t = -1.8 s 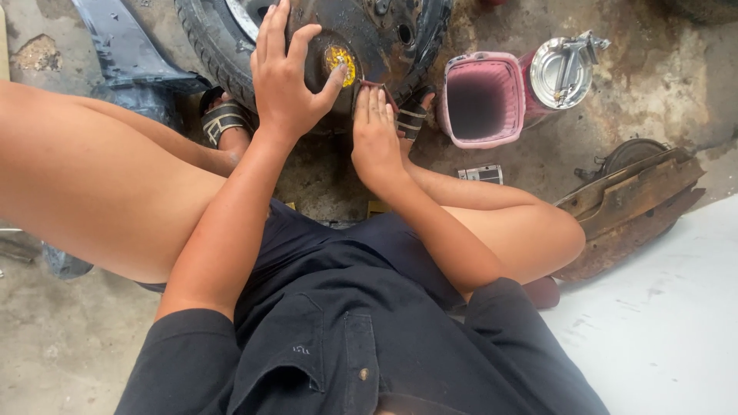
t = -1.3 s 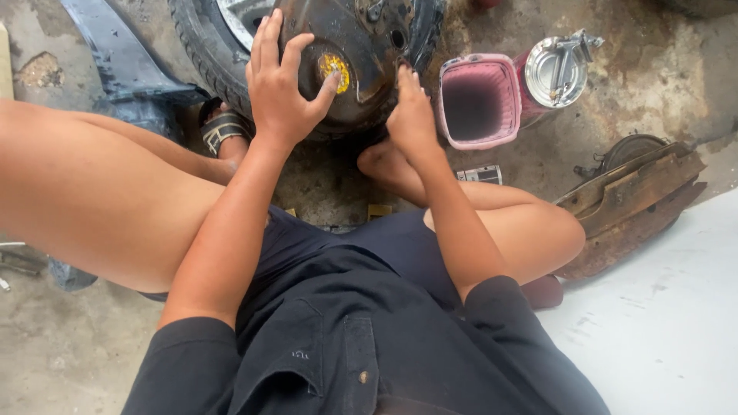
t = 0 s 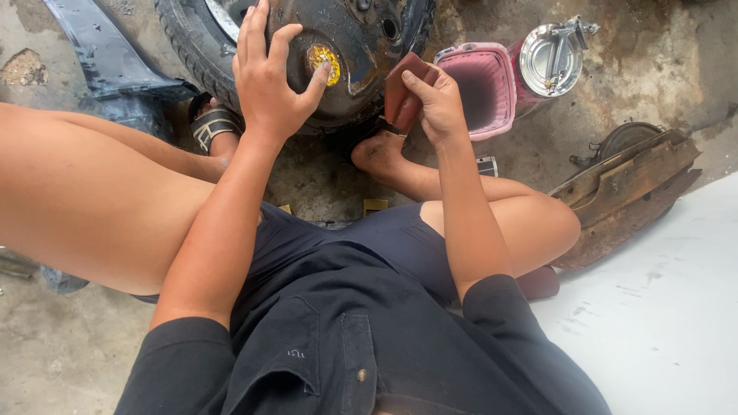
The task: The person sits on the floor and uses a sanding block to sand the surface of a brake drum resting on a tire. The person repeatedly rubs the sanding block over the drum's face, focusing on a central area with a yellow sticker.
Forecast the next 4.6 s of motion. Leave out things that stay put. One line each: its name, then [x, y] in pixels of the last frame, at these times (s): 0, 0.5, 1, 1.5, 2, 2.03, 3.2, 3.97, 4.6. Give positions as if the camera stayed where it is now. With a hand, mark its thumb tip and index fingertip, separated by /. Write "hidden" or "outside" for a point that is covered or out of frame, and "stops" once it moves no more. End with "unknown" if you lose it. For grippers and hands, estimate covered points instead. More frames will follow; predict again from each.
reddish-brown folded sandpaper: [405, 91] [400, 82] [363, 78] [365, 75] [371, 72] [369, 72] [371, 68] [364, 71] [372, 71]
right hand: [404, 74]/[409, 64] [408, 67]/[410, 57] [379, 105]/[358, 78] [383, 98]/[360, 78] [382, 92]/[366, 72] [379, 97]/[362, 76] [385, 92]/[368, 70] [374, 99]/[354, 78] [382, 92]/[365, 73]

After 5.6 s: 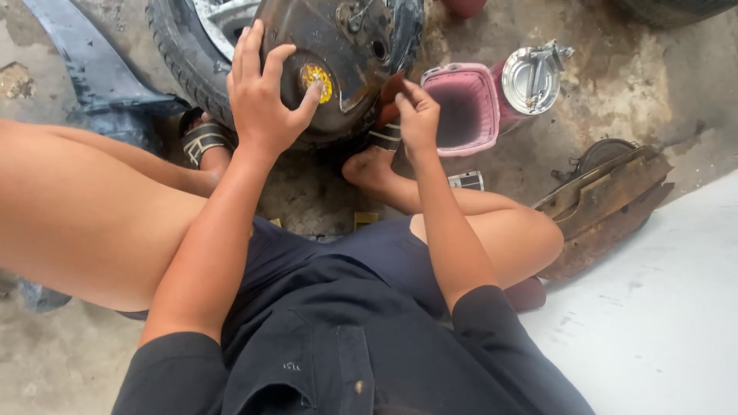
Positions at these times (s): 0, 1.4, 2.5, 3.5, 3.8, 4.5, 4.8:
reddish-brown folded sandpaper: [391, 98] [359, 88] [358, 99] [374, 99] [365, 109] [363, 108] [372, 103]
right hand: [397, 93]/[394, 76] [356, 104]/[356, 85] [336, 119]/[346, 91] [354, 162]/[367, 98] [358, 145]/[358, 108] [358, 142]/[357, 104] [348, 169]/[364, 106]

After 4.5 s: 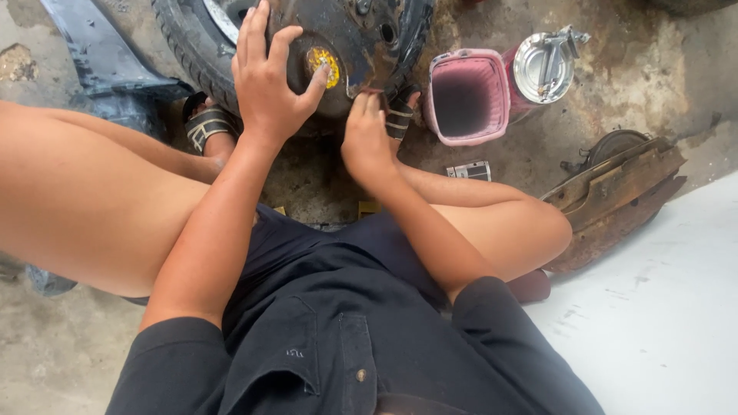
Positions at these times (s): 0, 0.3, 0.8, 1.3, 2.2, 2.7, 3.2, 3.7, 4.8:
reddish-brown folded sandpaper: [370, 95] [380, 90] [370, 99] [391, 78] [371, 95] [390, 77] [370, 94] [382, 81] [384, 81]
right hand: [365, 130]/[364, 91] [353, 158]/[371, 93] [363, 139]/[361, 97] [379, 108]/[378, 79] [364, 131]/[363, 93] [379, 108]/[378, 83] [366, 130]/[361, 98] [359, 153]/[381, 77] [377, 103]/[382, 79]

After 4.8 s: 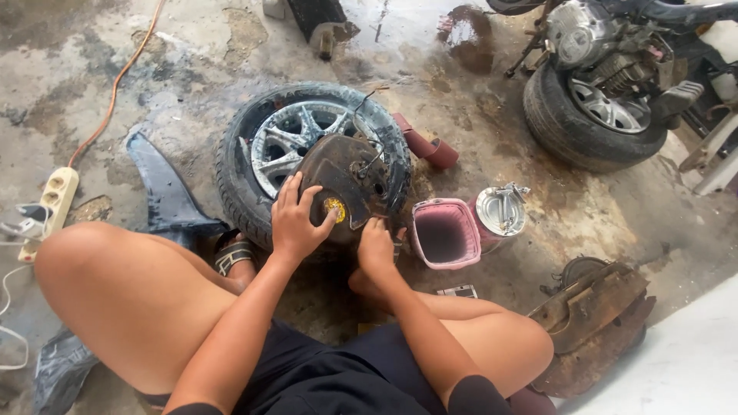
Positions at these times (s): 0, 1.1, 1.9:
reddish-brown folded sandpaper: [378, 220] [365, 228] [380, 216]
right hand: [373, 236]/[377, 219] [357, 258]/[363, 227] [368, 246]/[379, 213]

